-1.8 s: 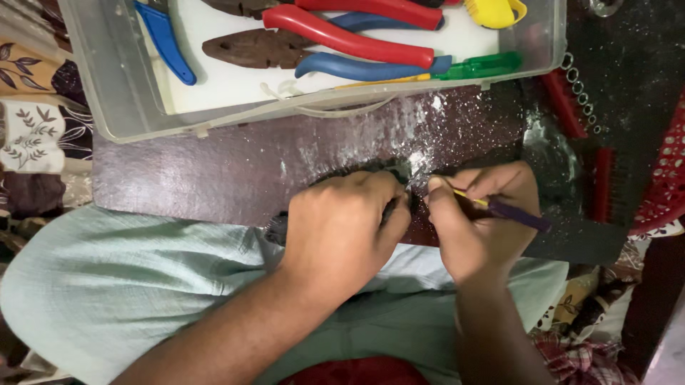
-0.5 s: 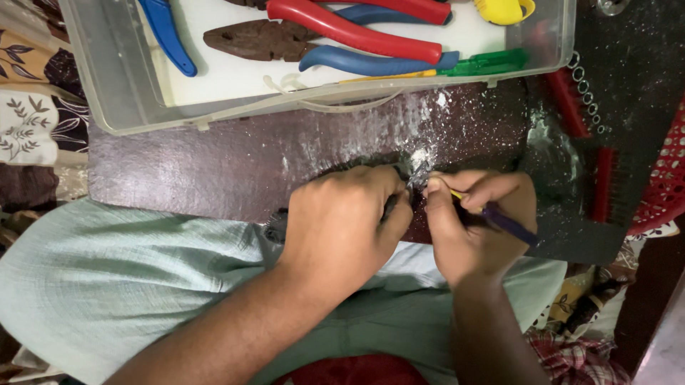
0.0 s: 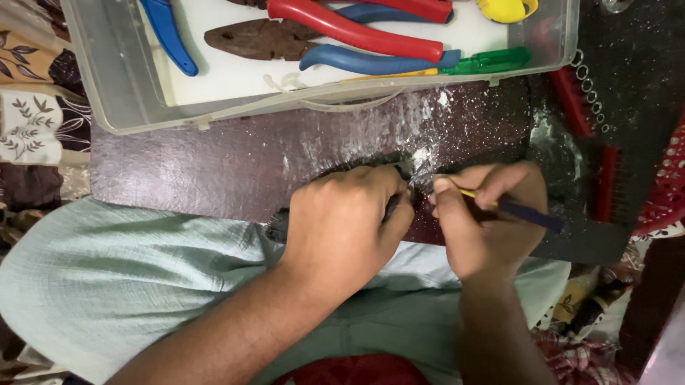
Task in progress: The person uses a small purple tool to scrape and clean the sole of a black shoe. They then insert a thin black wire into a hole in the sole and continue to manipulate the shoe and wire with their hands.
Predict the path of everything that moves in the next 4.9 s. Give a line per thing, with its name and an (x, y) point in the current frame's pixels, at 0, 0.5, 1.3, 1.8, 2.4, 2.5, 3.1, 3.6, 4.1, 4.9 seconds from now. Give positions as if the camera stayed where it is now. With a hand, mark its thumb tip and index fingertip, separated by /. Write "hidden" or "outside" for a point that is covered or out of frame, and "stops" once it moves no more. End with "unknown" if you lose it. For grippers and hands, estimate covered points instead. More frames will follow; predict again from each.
small purple-handled screwdriver: (501, 205) (493, 210) (486, 215) (489, 214) (496, 212) (494, 214) (485, 222) (484, 223) (484, 220) (488, 218)
black shoe-like object with gray end: (391, 188) (393, 189) (393, 191) (399, 188) (395, 173) (393, 172) stops
left hand: (406, 197)/(392, 199) (410, 197)/(395, 198) (408, 198)/(396, 195) (416, 207)/(399, 192) (410, 204)/(399, 194) (405, 201)/(397, 198) (402, 204)/(400, 195) (401, 204)/(401, 194) (403, 205)/(401, 192) (404, 209)/(404, 197)
right hand: (441, 181)/(480, 190) (433, 181)/(467, 195) (426, 193)/(463, 201) (432, 191)/(467, 200) (435, 191)/(476, 194) (434, 190)/(474, 194) (427, 198)/(466, 202) (427, 202)/(465, 205) (427, 196)/(466, 202) (435, 190)/(471, 203)

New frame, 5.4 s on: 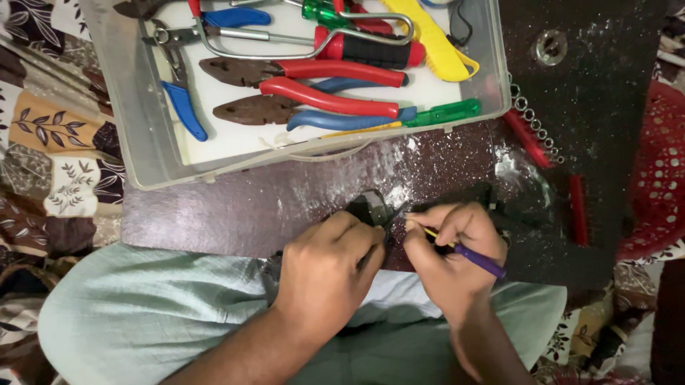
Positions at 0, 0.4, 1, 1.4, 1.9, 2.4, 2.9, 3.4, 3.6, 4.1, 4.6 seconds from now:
small purple-handled screwdriver: (457, 247) (458, 245) (458, 245) (457, 246) (454, 247) (460, 240) (461, 237) (460, 237) (460, 240) (471, 237) (497, 241)
black shoe-like object with gray end: (365, 211) (366, 209) (366, 208) (367, 207) (366, 206) (366, 205) (372, 203) (372, 202) (373, 202) (373, 199) (372, 213)
thin black wire piece: (395, 217) (396, 212) (398, 212) (398, 211) (397, 212) (397, 211) (402, 209) (404, 209) (402, 210) (405, 205) (411, 202)
left hand: (380, 244)/(378, 233) (381, 244)/(379, 234) (381, 242)/(377, 235) (381, 240)/(377, 232) (380, 238)/(375, 233) (380, 240)/(375, 233) (385, 236)/(382, 229) (387, 235)/(382, 228) (387, 234)/(383, 227) (387, 229)/(380, 224) (387, 217)/(383, 204)
right hand: (410, 225)/(439, 235) (413, 221)/(440, 231) (412, 221)/(440, 232) (410, 222)/(439, 233) (407, 225)/(436, 236) (415, 216)/(442, 227) (418, 216)/(445, 227) (418, 215)/(444, 226) (413, 218)/(441, 228) (431, 208)/(456, 222) (454, 211)/(486, 216)

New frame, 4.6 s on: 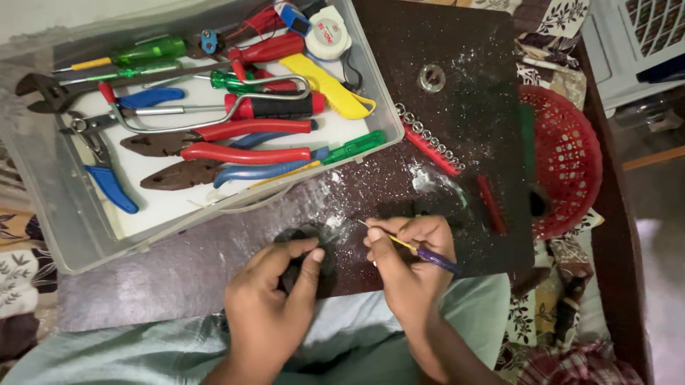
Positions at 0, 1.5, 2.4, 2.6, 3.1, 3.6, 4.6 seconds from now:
small purple-handled screwdriver: (418, 251) (380, 274) (377, 269) (377, 269) (392, 241) (385, 243) (385, 239)
black shoe-like object with gray end: (302, 255) (313, 267) (315, 264) stops
left hand: (315, 255)/(310, 244) (306, 253)/(300, 247) (308, 260)/(302, 259) stops
right hand: (378, 234)/(403, 232) (348, 255)/(367, 264) (347, 245)/(355, 242) (351, 250)/(351, 242) (350, 242)/(358, 237) (346, 243)/(360, 236) (344, 240)/(362, 234)

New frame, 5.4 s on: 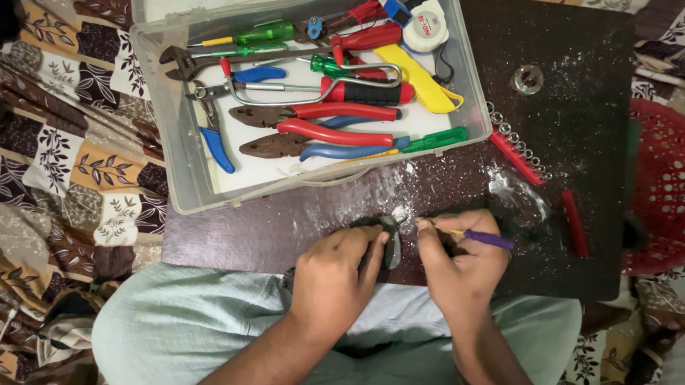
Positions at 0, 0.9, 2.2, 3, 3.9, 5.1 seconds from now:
small purple-handled screwdriver: (467, 233) (453, 238) stops
right hand: (424, 224)/(442, 224) (413, 228)/(430, 229) stops

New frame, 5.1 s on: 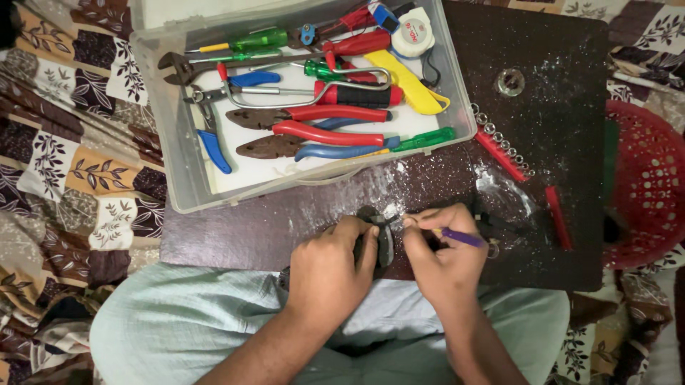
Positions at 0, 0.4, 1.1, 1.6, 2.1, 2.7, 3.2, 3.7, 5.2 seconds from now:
small purple-handled screwdriver: (444, 231) (443, 231) (480, 234) (465, 236) (457, 253) (437, 245) (460, 238) (466, 235) (451, 231)
thin black wire piece: (390, 220) (388, 219) (383, 216) (395, 229) (395, 231) (399, 232) (400, 231) (408, 232) (394, 224)
left hand: (374, 231)/(362, 235) (374, 231)/(362, 235) (358, 226)/(366, 217) (371, 241)/(368, 234) (377, 241)/(367, 225) (378, 241)/(373, 234) (373, 239)/(371, 234) (381, 244)/(373, 238) (380, 239)/(377, 234)
right hand: (407, 222)/(423, 224) (408, 224)/(424, 224) (437, 222)/(459, 219) (435, 220)/(431, 205) (420, 233)/(418, 216) (421, 228)/(413, 211) (430, 222)/(421, 207) (441, 218)/(424, 205) (419, 228)/(426, 225)

